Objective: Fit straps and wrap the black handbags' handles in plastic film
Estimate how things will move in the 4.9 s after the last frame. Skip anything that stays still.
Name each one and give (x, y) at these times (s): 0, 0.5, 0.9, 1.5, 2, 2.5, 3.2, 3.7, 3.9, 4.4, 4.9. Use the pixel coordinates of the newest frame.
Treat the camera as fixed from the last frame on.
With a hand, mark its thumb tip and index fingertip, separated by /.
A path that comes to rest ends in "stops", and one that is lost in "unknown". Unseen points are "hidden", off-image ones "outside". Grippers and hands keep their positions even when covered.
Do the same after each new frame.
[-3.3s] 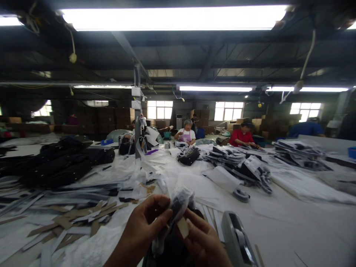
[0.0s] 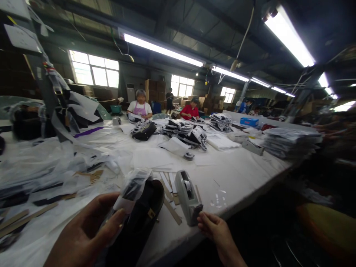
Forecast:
black handbag with film-wrapped strap: (136, 221) (134, 220) (132, 230) (142, 225) (154, 223) (137, 234) (118, 214) (114, 219) (108, 222) (112, 216) (128, 202)
small cardboard strip: (125, 205) (135, 204) (132, 209) (130, 209) (143, 199) (155, 183) (140, 158) hidden hidden hidden hidden
left hand: (126, 204)/(121, 197) (136, 206)/(132, 199) (137, 216)/(134, 206) (129, 211)/(130, 204) (145, 201)/(139, 199) (116, 232)/(119, 212) (137, 239)/(139, 224) (98, 226)/(104, 213) (91, 210)/(94, 195) (117, 207)/(121, 201) (110, 193)/(114, 183)

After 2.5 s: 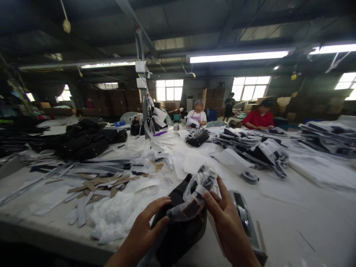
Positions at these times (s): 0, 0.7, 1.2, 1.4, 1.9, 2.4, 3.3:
black handbag with film-wrapped strap: (181, 226) (179, 203) (175, 205) (172, 204) (173, 203) (180, 197) (179, 213)
small cardboard strip: (202, 191) (191, 163) hidden hidden hidden hidden hidden
left hand: (167, 215)/(170, 201) (180, 234)/(183, 221) (158, 204)/(162, 197) (156, 190)/(158, 180) (169, 197)/(173, 194) (168, 183)/(170, 176) (173, 198)/(173, 197)
right hand: (208, 191)/(216, 175) (192, 154)/(190, 160) (187, 170)/(190, 163) (182, 172)/(183, 162) (189, 154)/(181, 149) (183, 140)/(183, 130) (190, 166)/(192, 152)

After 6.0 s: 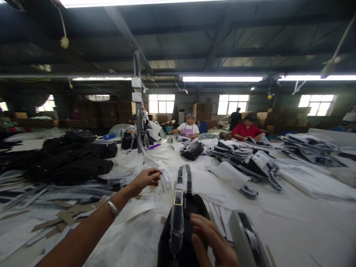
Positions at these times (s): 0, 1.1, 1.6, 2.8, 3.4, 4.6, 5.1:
hang tag with white string: (155, 190) (202, 246) (201, 251) (200, 255) (201, 256) (200, 247) (191, 220)
left hand: (162, 174)/(163, 176) (196, 243)/(193, 248) (197, 248)/(194, 256) (197, 249)/(195, 262) (196, 246)/(192, 256) (183, 225)/(175, 245) (184, 219)/(188, 213)
right hand: (193, 231)/(190, 214) (208, 252)/(204, 231) (206, 256)/(202, 242) (206, 257)/(201, 253) (202, 260)/(199, 260) (225, 248)/(215, 250) (192, 212)/(188, 217)

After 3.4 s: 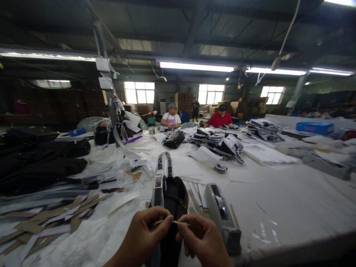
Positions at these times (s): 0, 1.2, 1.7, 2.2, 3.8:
black handbag with film-wrapped strap: (167, 221) (167, 221) (167, 221) (167, 221) (167, 208)
hang tag with white string: (177, 222) (176, 216) (170, 198) (176, 215) hidden
left hand: (173, 216)/(171, 224) (161, 202)/(155, 220) (163, 198)/(168, 193) (156, 199)/(159, 203) (151, 217)/(158, 203)
right hand: (177, 224)/(176, 226) (195, 211)/(189, 215) (170, 190)/(168, 196) (171, 201)/(169, 200) (151, 216)/(145, 212)

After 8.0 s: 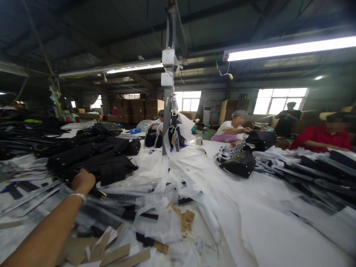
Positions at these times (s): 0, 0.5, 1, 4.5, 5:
black handbag with gold clasp: (108, 170) (111, 249) hidden hidden hidden
long black strap in plastic sleeve: hidden hidden hidden (113, 212) (108, 159)

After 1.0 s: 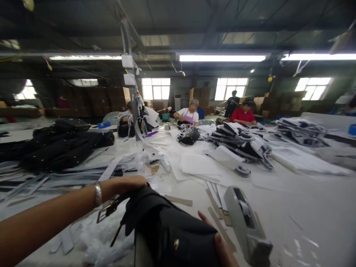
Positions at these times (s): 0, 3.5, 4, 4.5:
black handbag with gold clasp: (175, 234) (195, 220) stops
long black strap in plastic sleeve: hidden (108, 174) (101, 140) (123, 168)
left hand: (146, 189)/(148, 189) (121, 171)/(121, 168) (108, 139)/(106, 137) (129, 165)/(130, 166)

